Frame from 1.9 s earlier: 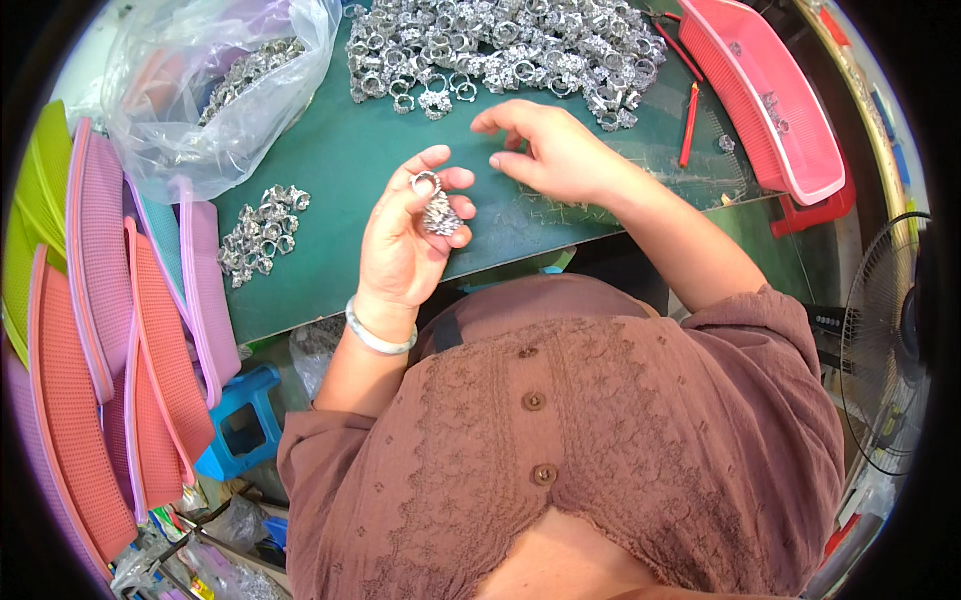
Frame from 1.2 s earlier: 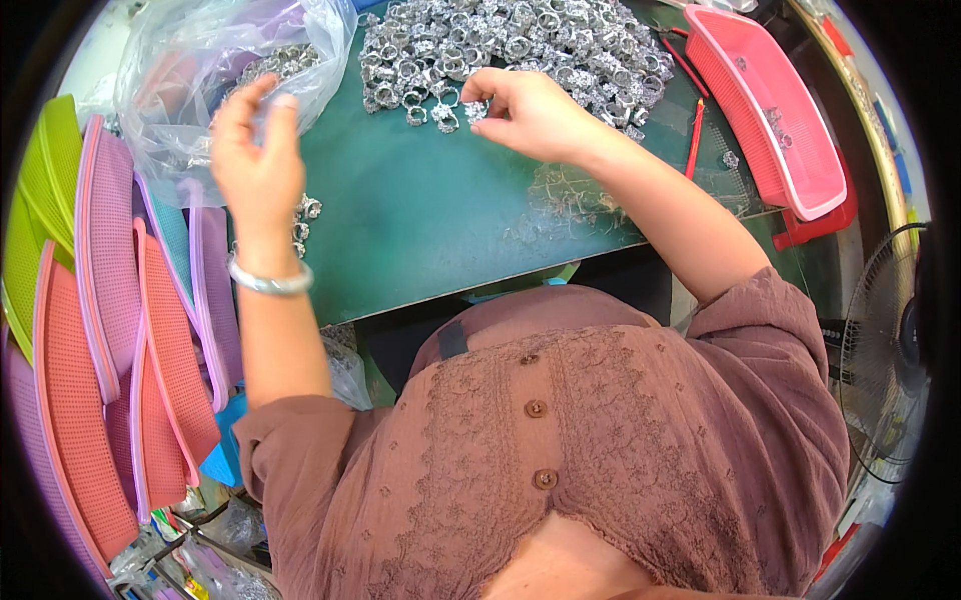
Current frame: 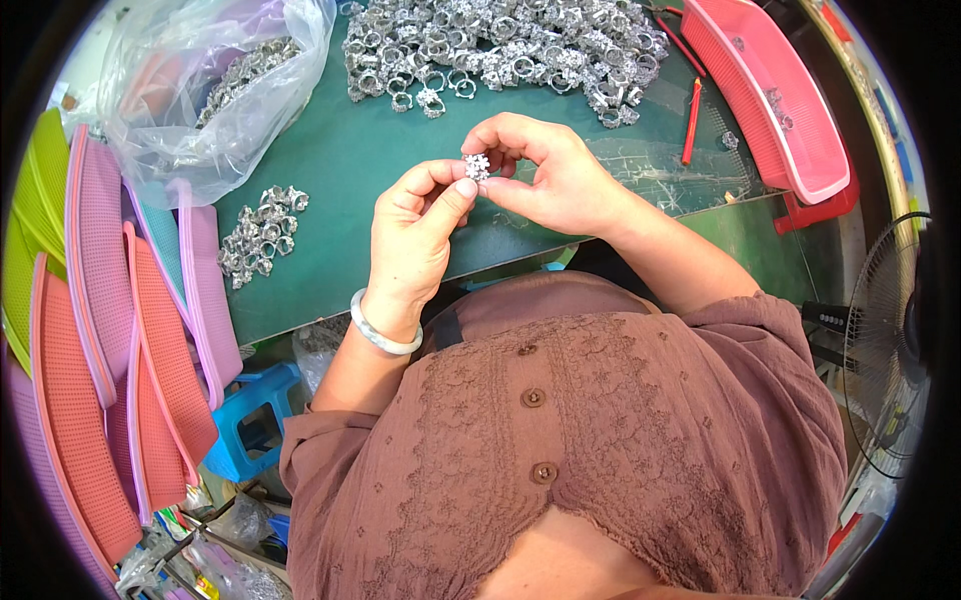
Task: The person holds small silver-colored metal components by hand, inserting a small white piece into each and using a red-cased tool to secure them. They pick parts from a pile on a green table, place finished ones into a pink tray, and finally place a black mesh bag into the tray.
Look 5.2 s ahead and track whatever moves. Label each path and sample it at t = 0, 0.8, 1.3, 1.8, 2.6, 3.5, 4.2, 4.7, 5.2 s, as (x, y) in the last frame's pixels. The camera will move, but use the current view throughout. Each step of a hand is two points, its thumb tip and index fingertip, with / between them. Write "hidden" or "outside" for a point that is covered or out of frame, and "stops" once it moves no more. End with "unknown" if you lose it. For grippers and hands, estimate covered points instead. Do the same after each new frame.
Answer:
left hand: (468, 186)/(471, 171) (469, 187)/(473, 176) (468, 189)/(473, 175) (469, 189)/(474, 179) (470, 192)/(474, 181) (471, 195)/(476, 193) (473, 197)/(477, 195) (474, 200)/(480, 195) (487, 197)/(479, 169)
right hand: (486, 185)/(472, 154) (490, 187)/(478, 157) (490, 188)/(479, 159) (488, 191)/(480, 163) (485, 197)/(476, 166) (492, 190)/(465, 163) (494, 191)/(465, 166) (495, 194)/(465, 151) (504, 185)/(468, 127)

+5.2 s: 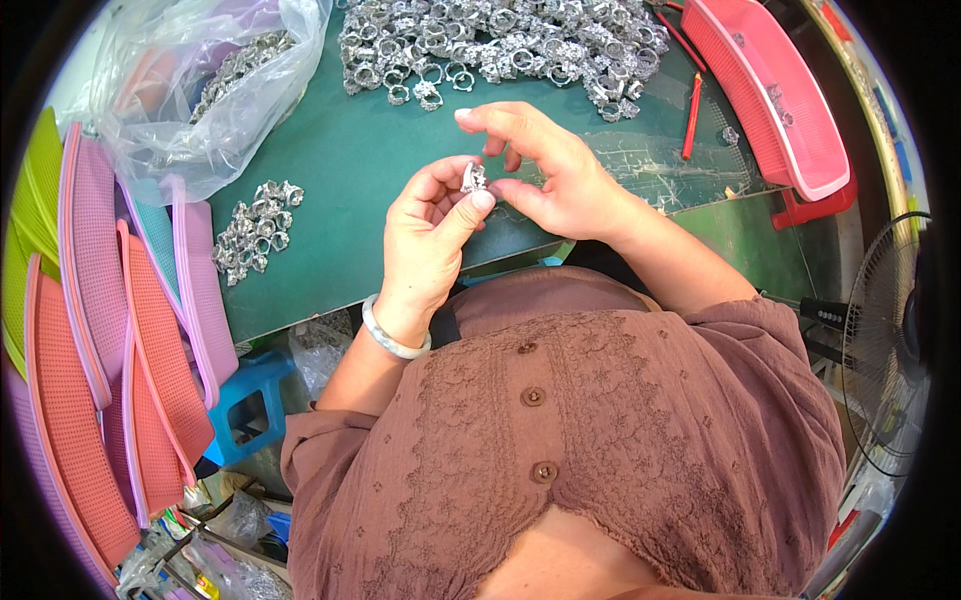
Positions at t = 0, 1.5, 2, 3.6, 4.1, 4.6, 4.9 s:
silver ring with ornate top: (475, 178) hidden hidden hidden hidden (430, 211) (431, 211)
silver ring with ornate top: (426, 91) (459, 159) (465, 162) (472, 173) stops
left hand: (486, 191)/(478, 162) (453, 177)/(458, 165) (457, 178)/(464, 166) (467, 181)/(466, 189) (470, 184)/(469, 187) (475, 188)/(462, 169) (473, 186)/(459, 173)
right hand: (503, 178)/(467, 119) (475, 167)/(457, 144) (478, 171)/(460, 147) (492, 175)/(460, 161) (488, 176)/(474, 172) (488, 176)/(477, 162) (488, 172)/(477, 164)

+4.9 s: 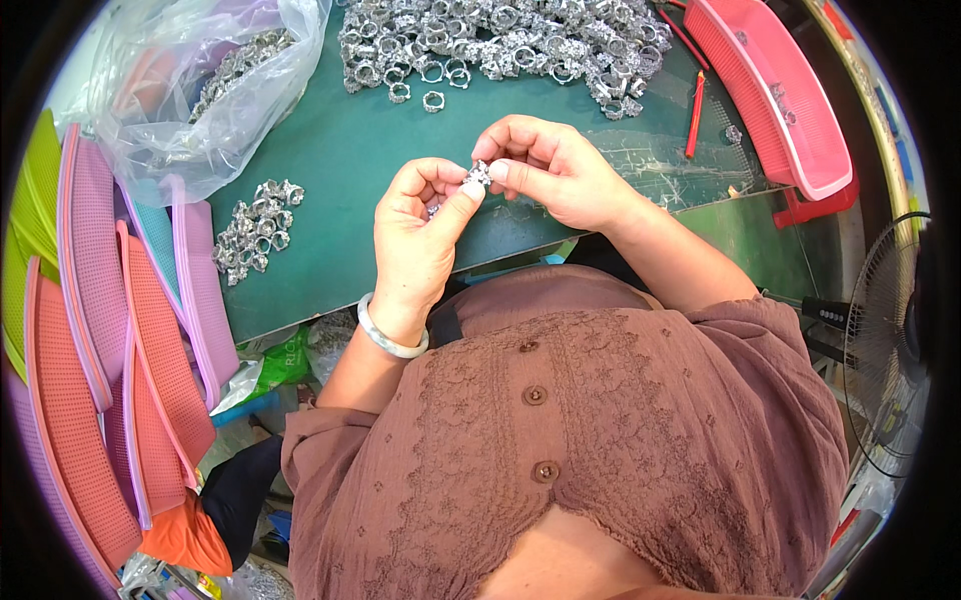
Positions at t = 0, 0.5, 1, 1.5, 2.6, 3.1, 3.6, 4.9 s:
silver ring with ornate top: (479, 174) (481, 175) (485, 176) (489, 186) (477, 182) (478, 183) (479, 183) (445, 197)
left hand: (475, 185)/(461, 172) (474, 188)/(463, 179) (477, 184)/(477, 178) (485, 197)/(482, 198) (469, 188)/(474, 185) (467, 188)/(472, 182) (467, 189)/(468, 173) (468, 200)/(440, 148)
right hand: (490, 171)/(479, 162) (492, 169)/(477, 164) (492, 169)/(477, 165) (497, 177)/(487, 178) (499, 185)/(483, 171) (499, 187)/(483, 172) (499, 188)/(483, 172) (492, 148)/(478, 127)

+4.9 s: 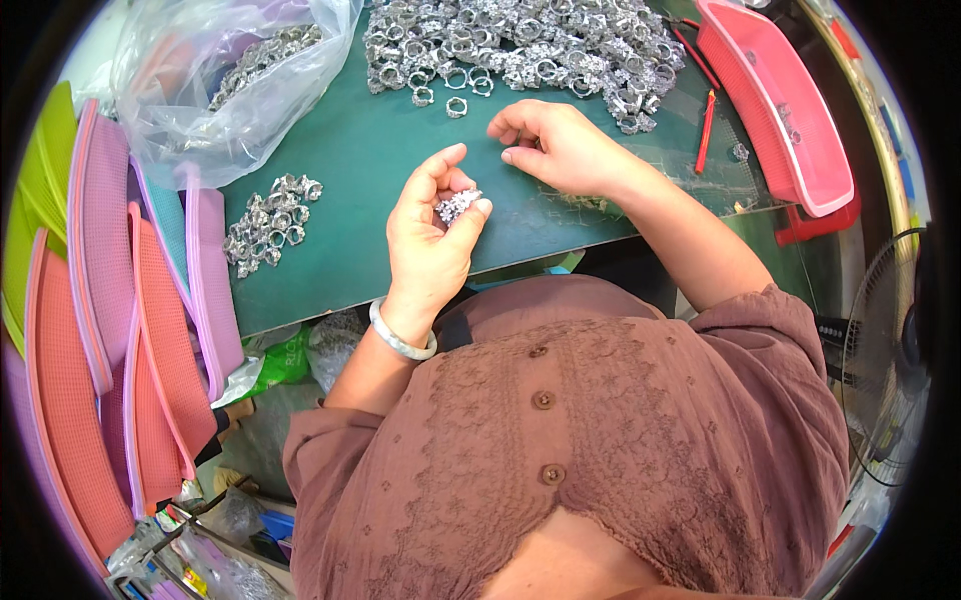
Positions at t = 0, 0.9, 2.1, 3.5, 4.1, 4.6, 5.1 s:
silver ring with ornate top: (456, 106) (457, 107) (460, 162) (503, 166) (498, 173) stops
left hand: (488, 204)/(464, 152) (221, 61)/(211, 50) (455, 179)/(443, 151) (498, 190)/(487, 144) (500, 193)/(492, 159) stops
right hand: (512, 156)/(499, 134) (473, 120)/(462, 104) (512, 173)/(504, 157) (512, 170)/(500, 173) (512, 180)/(497, 177) (512, 186)/(500, 182) (513, 187)/(499, 185)

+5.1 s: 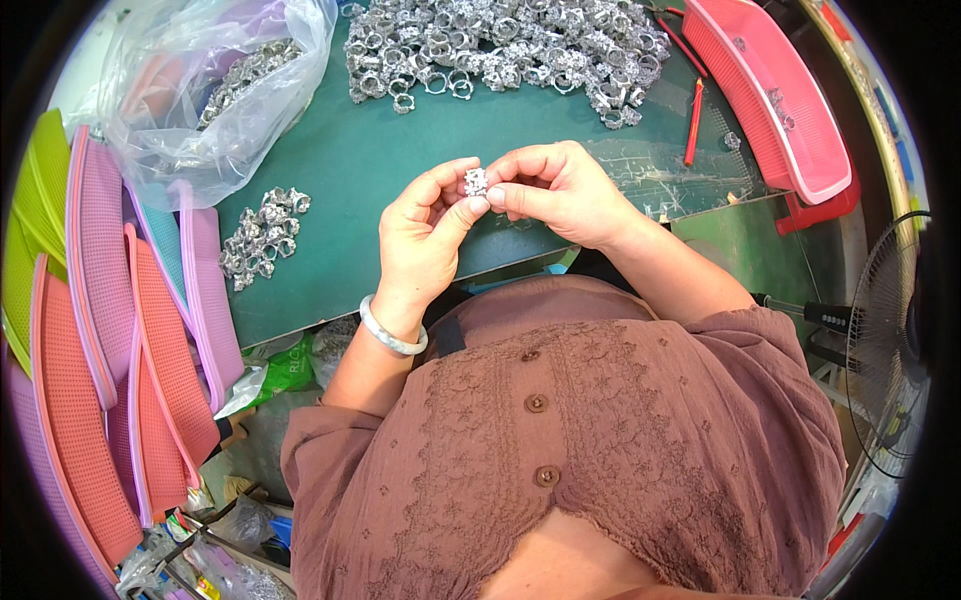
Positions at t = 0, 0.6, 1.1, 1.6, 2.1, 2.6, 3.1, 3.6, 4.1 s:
silver ring with ornate top: (476, 183) (477, 185) (475, 185) (473, 183) (472, 182) (478, 184) (480, 186) (462, 217) (467, 220)
left hand: (484, 203)/(475, 163) (483, 204)/(474, 163) (481, 203)/(474, 165) (481, 201)/(476, 166) (479, 202)/(477, 163) (476, 205)/(477, 160) (476, 208)/(459, 152) (451, 188)/(478, 180) (463, 193)/(481, 185)

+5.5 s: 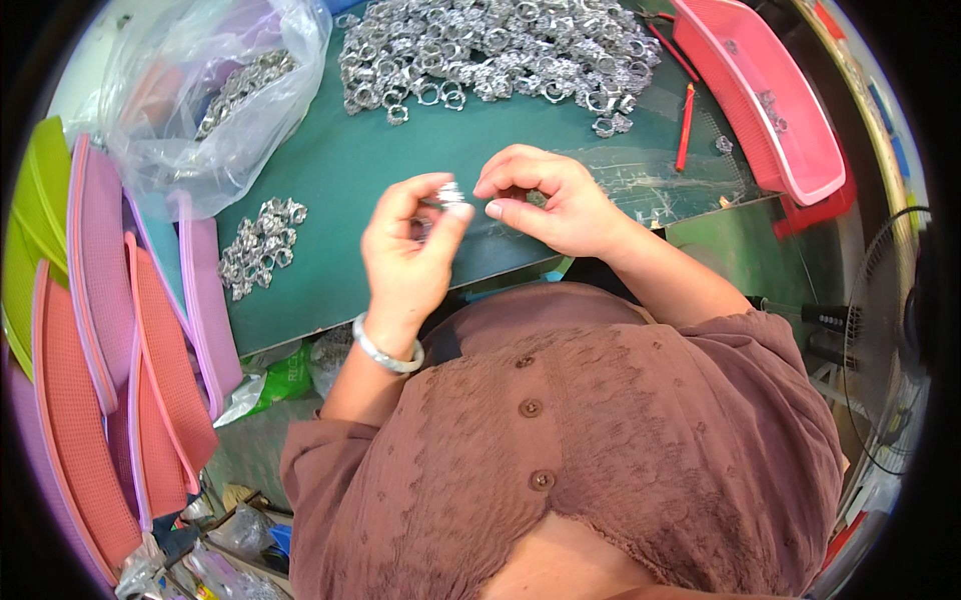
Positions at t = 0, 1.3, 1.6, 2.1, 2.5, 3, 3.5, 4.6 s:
black mesh bag: hidden hidden hidden hidden (786, 231) (837, 250) (905, 285) (829, 41)
left hand: (455, 209)/(442, 183) (468, 382)/(470, 359) unknown
right hand: (498, 208)/(488, 197) (594, 316)/(588, 323) (576, 343)/(563, 360) (607, 344)/(576, 328) (788, 259)/(793, 232) unknown

